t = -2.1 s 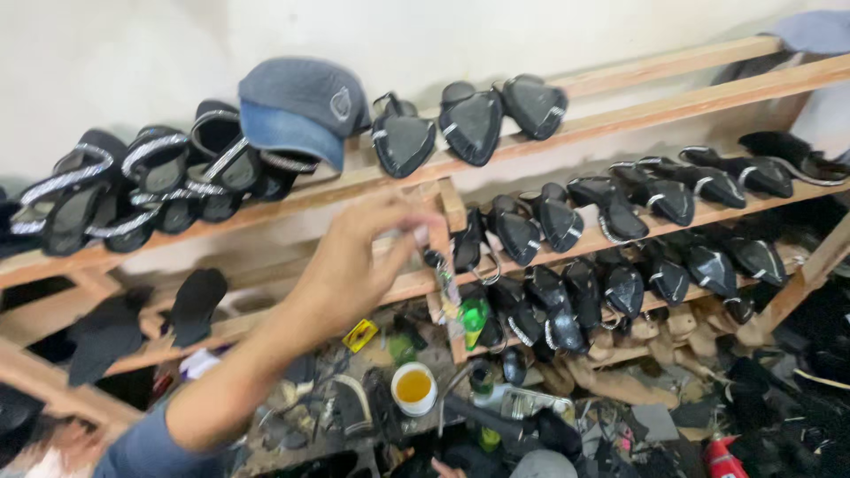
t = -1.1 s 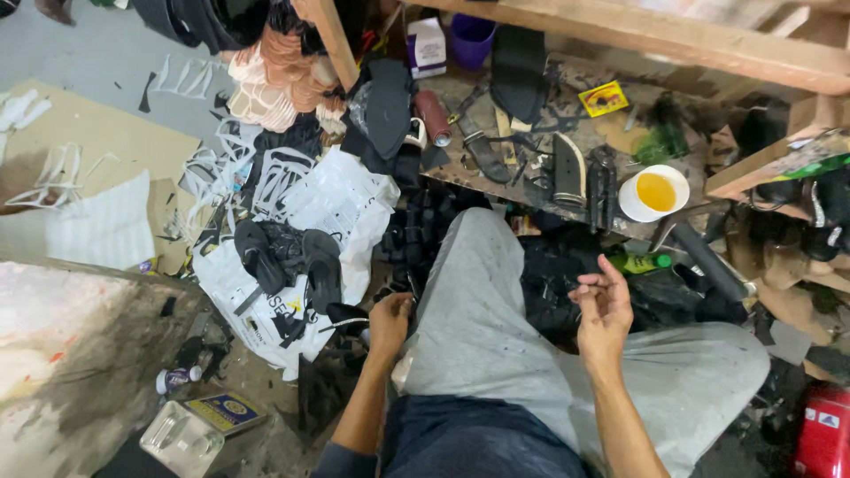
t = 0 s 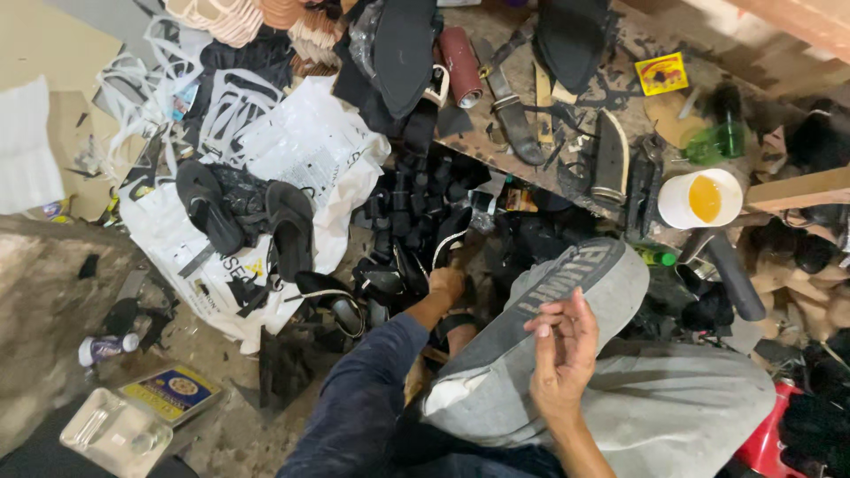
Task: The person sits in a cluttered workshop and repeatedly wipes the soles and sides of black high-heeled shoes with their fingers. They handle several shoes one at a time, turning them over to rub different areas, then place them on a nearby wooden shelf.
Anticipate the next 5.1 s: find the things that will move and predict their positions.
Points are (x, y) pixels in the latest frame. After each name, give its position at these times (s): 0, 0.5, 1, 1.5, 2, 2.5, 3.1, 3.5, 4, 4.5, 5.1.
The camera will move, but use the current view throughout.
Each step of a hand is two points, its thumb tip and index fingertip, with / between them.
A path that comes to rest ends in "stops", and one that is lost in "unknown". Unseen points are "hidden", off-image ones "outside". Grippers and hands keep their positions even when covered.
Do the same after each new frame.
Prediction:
black slingback shoe with rhinestone strap: (449, 248) (432, 249) (375, 295) (491, 389) outside outside outside outside outside outside outside
left hand: (459, 283)/(457, 278) (431, 283)/(432, 274) (387, 274)/(387, 269) (431, 380)/(452, 344) (448, 444)/(513, 424) (443, 427)/(480, 438) outside outside outside outside outside
right hand: (539, 325)/(571, 292) (480, 334)/(507, 299) (489, 348)/(520, 319) outside/(653, 465) (650, 422)/(733, 368) (658, 297)/(674, 286) outside outside outside outside outside

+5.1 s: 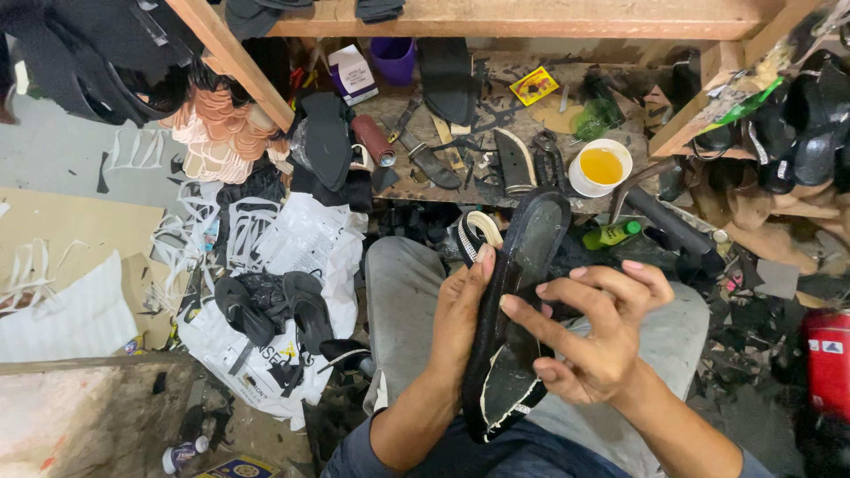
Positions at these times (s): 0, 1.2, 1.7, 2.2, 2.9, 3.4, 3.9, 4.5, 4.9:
black slingback shoe with rhinestone strap: (513, 313) (519, 337) (465, 322) (465, 303) (499, 283) (501, 291) (497, 293) (467, 292) (458, 297)
left hand: (479, 255)/(513, 275) (478, 269)/(539, 282) (421, 296)/(480, 285) (420, 276)/(480, 273) (456, 270)/(471, 250) (457, 270)/(481, 260) (456, 267)/(479, 257) (425, 260)/(482, 255) (413, 279)/(464, 262)
right hand: (537, 373)/(513, 317) (561, 243)/(600, 162) (580, 180)/(594, 152) (582, 170)/(600, 170) (523, 316)/(509, 251) (527, 311)/(502, 256) (515, 345)/(495, 280) (584, 191)/(587, 163) (575, 169)/(594, 168)

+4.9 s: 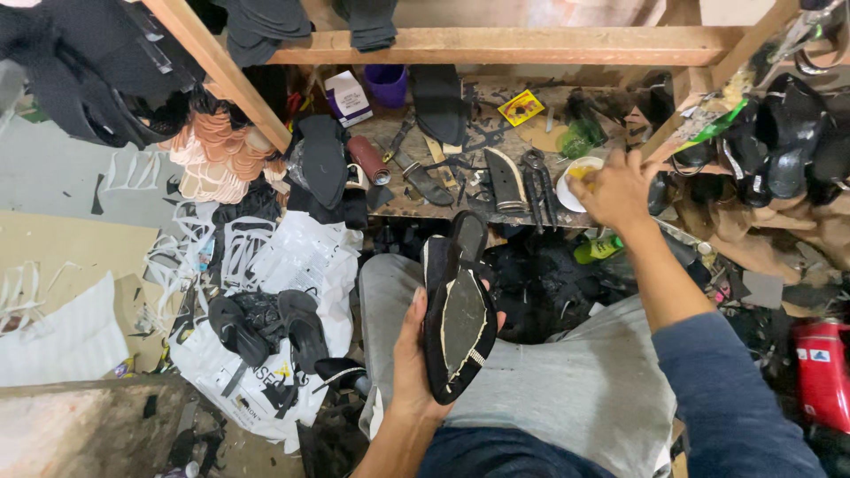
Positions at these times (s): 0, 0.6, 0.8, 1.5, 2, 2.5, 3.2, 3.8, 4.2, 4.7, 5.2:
black slingback shoe with rhinestone strap: (458, 308) (498, 281) (494, 283) (496, 288) (497, 290) (500, 294) (519, 292) (501, 275) (456, 275) (482, 293) (511, 275)
left hand: (415, 291)/(463, 274) (461, 270)/(489, 260) (458, 272)/(482, 264) (465, 269)/(505, 263) (468, 268)/(510, 267) (471, 263)/(520, 265) (474, 272)/(521, 265) (522, 323)/(442, 257) (476, 309)/(393, 246) (511, 334)/(433, 279) (536, 320)/(481, 290)
right hand: (564, 187)/(582, 185) (511, 321)/(498, 256) (516, 310)/(504, 254) (511, 345)/(485, 285) (514, 363)/(486, 310) (518, 383)/(486, 332) (587, 229)/(618, 175) (557, 261)/(564, 222) (533, 265)/(525, 231) (573, 193)/(586, 170) (589, 257)/(557, 241)

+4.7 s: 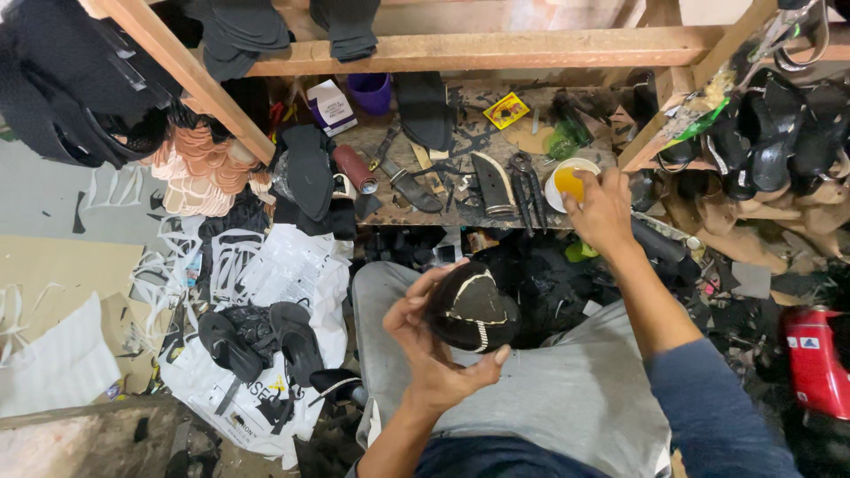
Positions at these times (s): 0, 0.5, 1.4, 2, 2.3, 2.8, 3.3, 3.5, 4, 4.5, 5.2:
black slingback shoe with rhinestone strap: (475, 308) (505, 288) (515, 297) (501, 306) (502, 296) (502, 303) (493, 290) (500, 292) (496, 298) (498, 297) (505, 294)
left hand: (507, 348)/(426, 296) (532, 331)/(474, 306) (522, 321)/(490, 282) (479, 323)/(476, 298) (485, 311)/(468, 299) (473, 302)/(468, 285) (473, 284)/(467, 255) (476, 283)/(473, 257) (485, 289)/(480, 257) (491, 286)/(485, 257) (495, 283)/(491, 255)
right hand: (563, 197)/(575, 173) (582, 267)/(550, 250) (554, 360)/(541, 261) (542, 372)/(528, 277) (568, 384)/(531, 294) (576, 370)/(510, 299) (510, 376)/(484, 301) (507, 367)/(483, 303) (506, 376)/(479, 318) (509, 360)/(485, 307) (516, 373)/(483, 326)

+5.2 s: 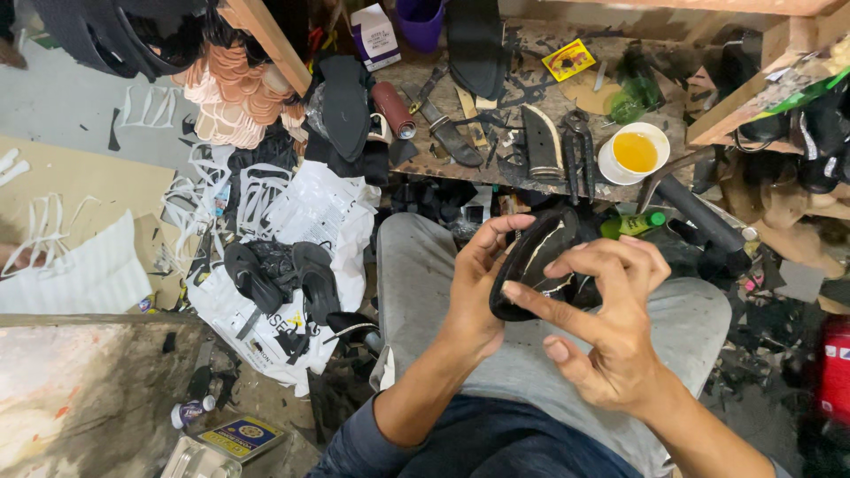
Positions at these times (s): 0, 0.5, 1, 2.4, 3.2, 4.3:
black slingback shoe with rhinestone strap: (538, 263) (540, 269) (549, 276) (555, 286) (541, 258) (521, 249)
left hand: (529, 251)/(529, 222) (534, 252)/(536, 225) (546, 267)/(553, 235) (547, 257)/(568, 243) (521, 227)/(533, 206) (507, 248)/(501, 215)
right hand: (544, 342)/(515, 292) (548, 330)/(522, 290) (543, 342)/(519, 299) (570, 342)/(547, 303) (567, 322)/(542, 291) (565, 313)/(676, 284)

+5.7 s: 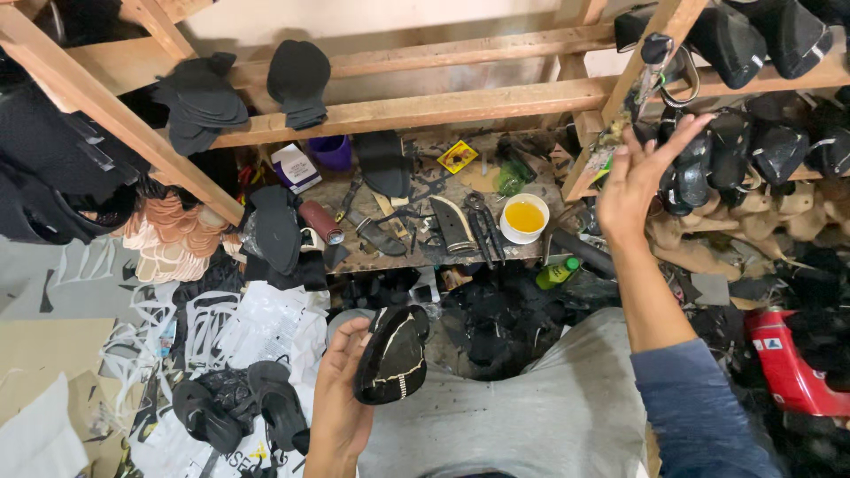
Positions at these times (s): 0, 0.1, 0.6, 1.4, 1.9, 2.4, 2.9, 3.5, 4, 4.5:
black slingback shoe with rhinestone strap: (393, 353) (395, 351) (406, 346) (421, 345) (421, 291) (409, 277) (429, 301) (447, 328) (453, 321) (457, 333)
left hand: (365, 343)/(367, 322) (367, 342)/(369, 320) (373, 347)/(373, 318) (354, 333)/(385, 316) (365, 333)/(375, 272) (370, 305)/(376, 263) (385, 322)/(397, 276) (398, 334)/(411, 296) (421, 335)/(419, 299) (430, 346)/(426, 304)
right hand: (627, 160)/(700, 131) (623, 162)/(685, 122) (615, 171)/(699, 141) (526, 324)/(534, 235) (471, 368)/(512, 261) (511, 343)/(578, 255) (531, 245)/(554, 197) (517, 231)/(526, 220) (550, 285)/(497, 253) (517, 317)/(465, 263)

